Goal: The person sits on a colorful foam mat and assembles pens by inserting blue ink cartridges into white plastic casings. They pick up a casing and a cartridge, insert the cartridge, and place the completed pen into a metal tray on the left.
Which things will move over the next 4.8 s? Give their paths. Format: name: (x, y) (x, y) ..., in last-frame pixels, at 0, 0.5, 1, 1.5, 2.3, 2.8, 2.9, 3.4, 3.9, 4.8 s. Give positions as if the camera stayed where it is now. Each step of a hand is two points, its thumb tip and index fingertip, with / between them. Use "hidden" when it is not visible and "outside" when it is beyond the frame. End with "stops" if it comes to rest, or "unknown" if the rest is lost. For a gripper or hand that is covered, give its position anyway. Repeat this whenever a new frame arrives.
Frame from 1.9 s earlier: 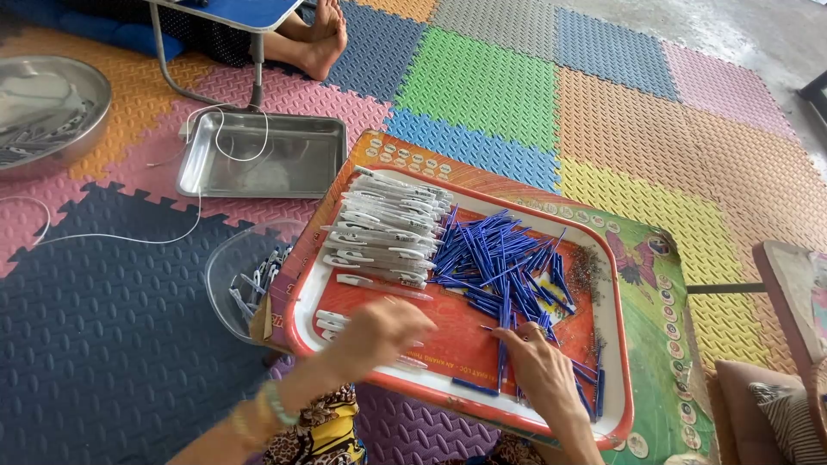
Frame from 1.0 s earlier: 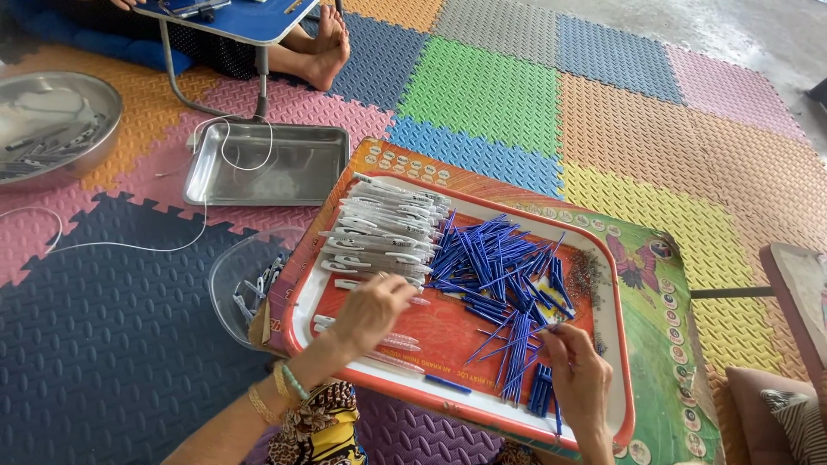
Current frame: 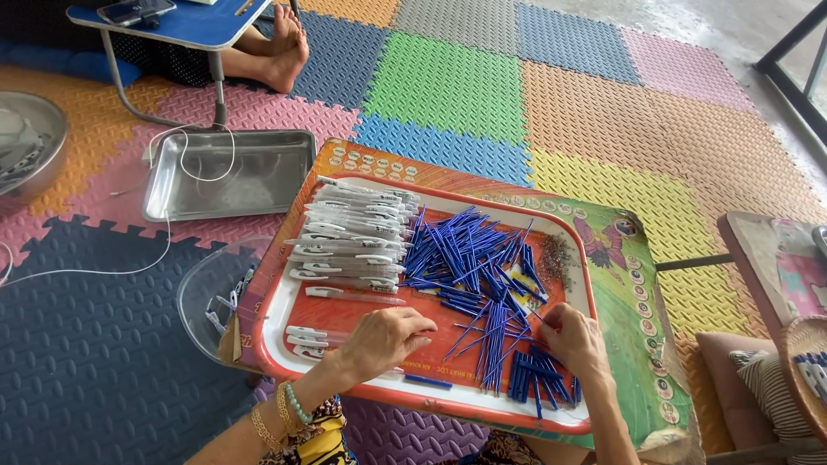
thin blue ink cartridge: (539, 318) (453, 324) (449, 325) (448, 325) (451, 320) (448, 335) (448, 343) (460, 326) (459, 325) (453, 336)
left hand: (429, 343)/(432, 328) (447, 329)/(453, 317) (419, 299)/(420, 295) (421, 297)/(416, 300) (426, 312)/(423, 299) (428, 317)/(425, 312) (426, 312)/(421, 311) (436, 328)/(439, 326) (428, 324)/(429, 315) (424, 334)/(426, 324)
right hand: (545, 328)/(546, 326) (449, 333)/(452, 329) (455, 337)/(451, 326) (455, 339)/(451, 329) (456, 334)/(452, 323) (456, 345)/(451, 334) (455, 350)/(449, 340) (444, 330)/(443, 321) (448, 332)/(463, 347) (459, 345)/(451, 331)

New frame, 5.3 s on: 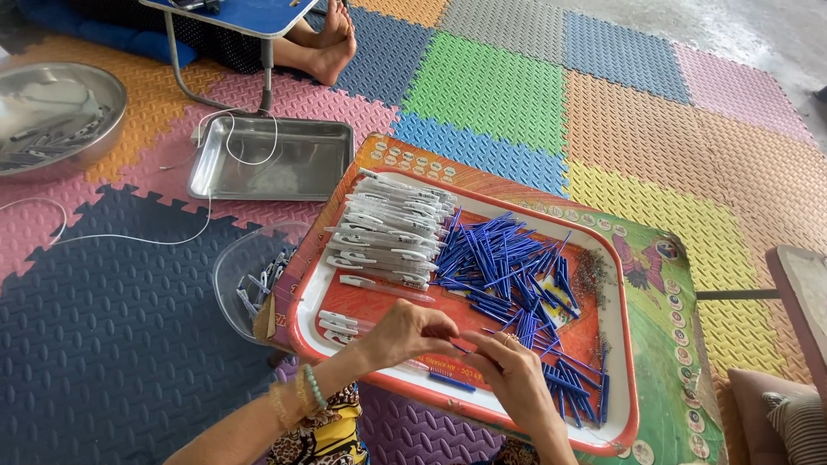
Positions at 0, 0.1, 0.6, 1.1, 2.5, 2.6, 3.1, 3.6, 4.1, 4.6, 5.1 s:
white and clear pen casing: (386, 289) (386, 289) (400, 278) (415, 279) (452, 333) (452, 326) (451, 326) (448, 327) (444, 330) (439, 327) (437, 326)
thin blue ink cartridge: (467, 351) (466, 347) (469, 342) (465, 335) hidden hidden hidden hidden hidden hidden hidden
blue plastic pen tube: hidden hidden hidden hidden hidden (540, 284) (557, 292) (524, 303) (501, 311) (495, 313) (489, 311)
left hand: (456, 358)/(459, 338) (435, 337)/(434, 313) (408, 294)/(409, 289) (408, 274)/(410, 271) (461, 350)/(472, 321) (458, 338)/(468, 319) (454, 329)/(473, 312) (455, 335)/(474, 315) (455, 339)/(470, 316) (453, 336)/(468, 318) (451, 334)/(467, 321)
right hand: (467, 358)/(461, 332) (470, 360)/(462, 345) (474, 354)/(470, 338) (473, 348)/(471, 332) (547, 285)/(543, 278) (539, 289)/(539, 278) (562, 293)/(555, 292) (527, 309)/(524, 294) (512, 312)/(505, 298) (495, 319)/(491, 305) (485, 318)/(482, 302)

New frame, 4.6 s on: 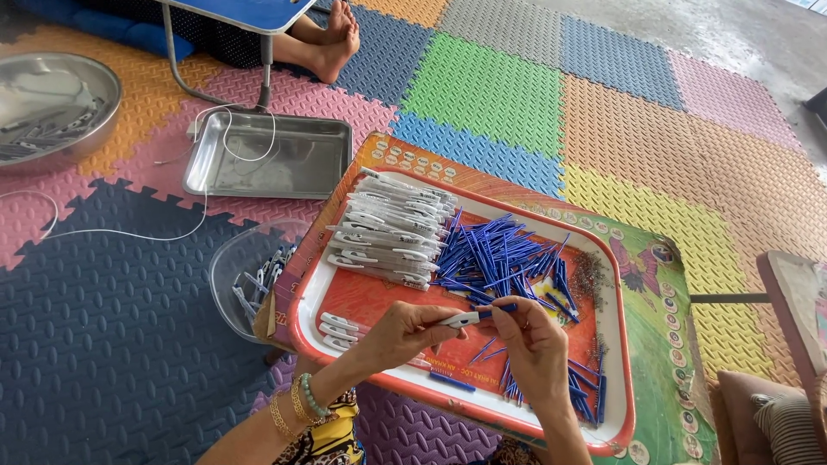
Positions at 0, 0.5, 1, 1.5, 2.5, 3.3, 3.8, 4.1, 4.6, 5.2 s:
white and clear pen casing: (443, 324) (442, 323) (447, 324) (447, 328) (444, 327) (446, 330) (435, 333) (438, 334) (433, 339) (440, 323)
blue plastic pen tube: (496, 311) (491, 310) (487, 317) (492, 320) (485, 318) (490, 323) (517, 320) (501, 325) (505, 326) (530, 317)
right hand: (497, 318)/(493, 304) (487, 317)/(483, 300) (489, 322)/(486, 310) (509, 312)/(506, 311) (493, 316)/(497, 304) (500, 317)/(492, 318) (549, 309)/(530, 311) (530, 315)/(519, 316) (521, 319)/(513, 319) (560, 314)/(545, 320)

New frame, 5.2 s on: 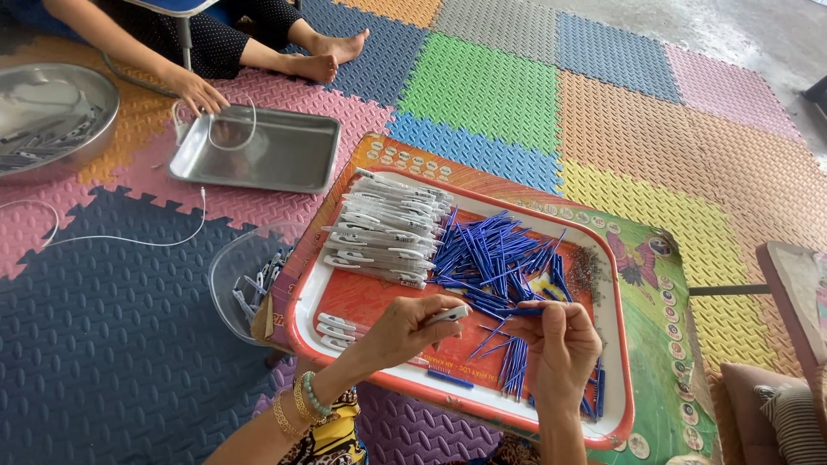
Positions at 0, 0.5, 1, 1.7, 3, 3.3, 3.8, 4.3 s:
blue plastic pen tube: (525, 311) (496, 312) (493, 317) (496, 319) (492, 321) (480, 317) (459, 316) (473, 318)
left hand: (458, 330)/(467, 309) (466, 329)/(480, 308) (464, 322)/(470, 317) (461, 338)/(467, 334) (465, 341)/(472, 318) (458, 337)/(469, 309) (436, 341)/(448, 313) (443, 341)/(452, 323)
right hand: (554, 308)/(540, 314) (526, 310)/(516, 310) (502, 324)/(504, 302) (508, 321)/(513, 306) (484, 325)/(500, 313) (481, 328)/(483, 316) (463, 314)/(458, 306) (483, 311)/(478, 315)

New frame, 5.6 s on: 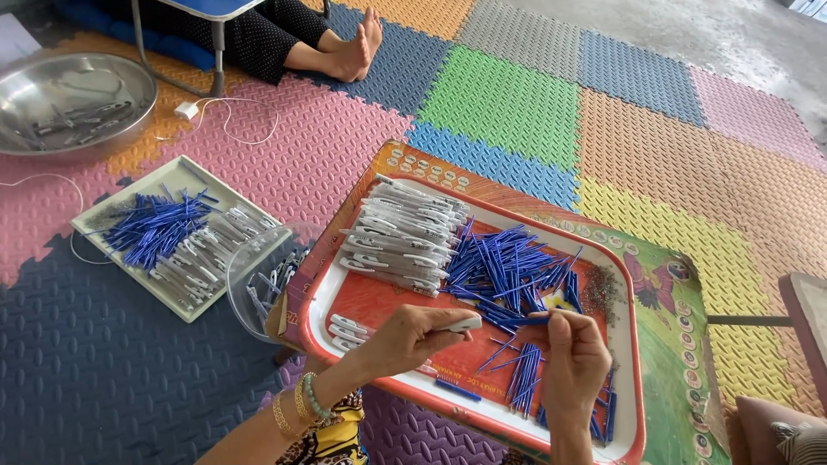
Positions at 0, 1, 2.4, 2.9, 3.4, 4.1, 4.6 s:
white and clear pen casing: (448, 327) (448, 329) (397, 293) (420, 328) (244, 236) hidden hidden
blue plastic pen tube: (527, 322) (498, 323) hidden hidden (533, 349) hidden hidden
left hand: (463, 342)/(478, 314) (464, 341)/(479, 328) (403, 304)/(420, 301) (419, 332)/(433, 344) (247, 237)/(273, 248) (272, 252)/(279, 249) (275, 258)/(277, 275)
right hand: (556, 317)/(545, 319) (517, 318)/(514, 318) (514, 329)/(511, 306) (444, 337)/(446, 313) (509, 325)/(510, 308) (516, 357)/(518, 344) (496, 349)/(501, 339)

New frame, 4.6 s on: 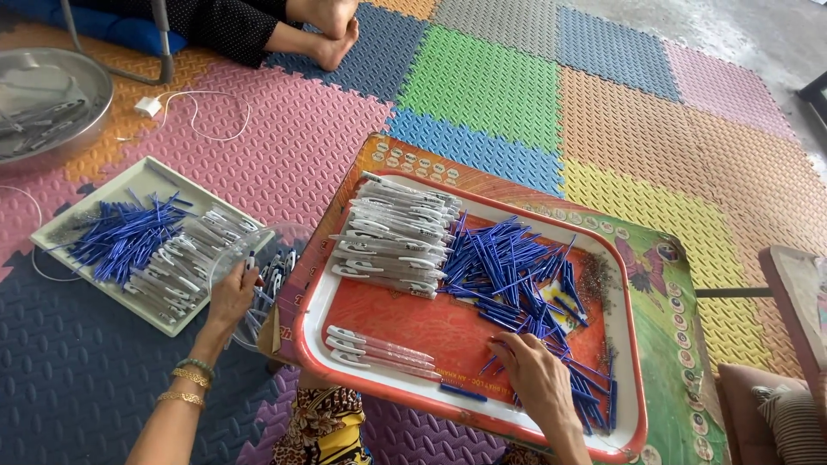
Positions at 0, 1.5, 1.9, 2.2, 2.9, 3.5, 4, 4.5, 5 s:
thin blue ink cartridge: hidden (592, 323) (605, 328) (597, 329) (548, 309) (534, 343) (540, 348) (550, 343) (524, 346)
left hand: (256, 266)/(261, 284) (468, 359)/(480, 338) (467, 352)/(478, 329) (492, 344)/(497, 329) (492, 340)/(497, 323) (493, 359)/(503, 345) (475, 351)/(485, 333) (479, 352)/(493, 344) (471, 352)/(478, 317)
right hand: (494, 349)/(498, 338) (615, 341)/(606, 341) (598, 343)/(597, 342) (563, 335)/(564, 328) (539, 321)/(541, 321) (494, 357)/(501, 335) (517, 352)/(508, 338) (528, 344)/(533, 335) (491, 353)/(485, 340)

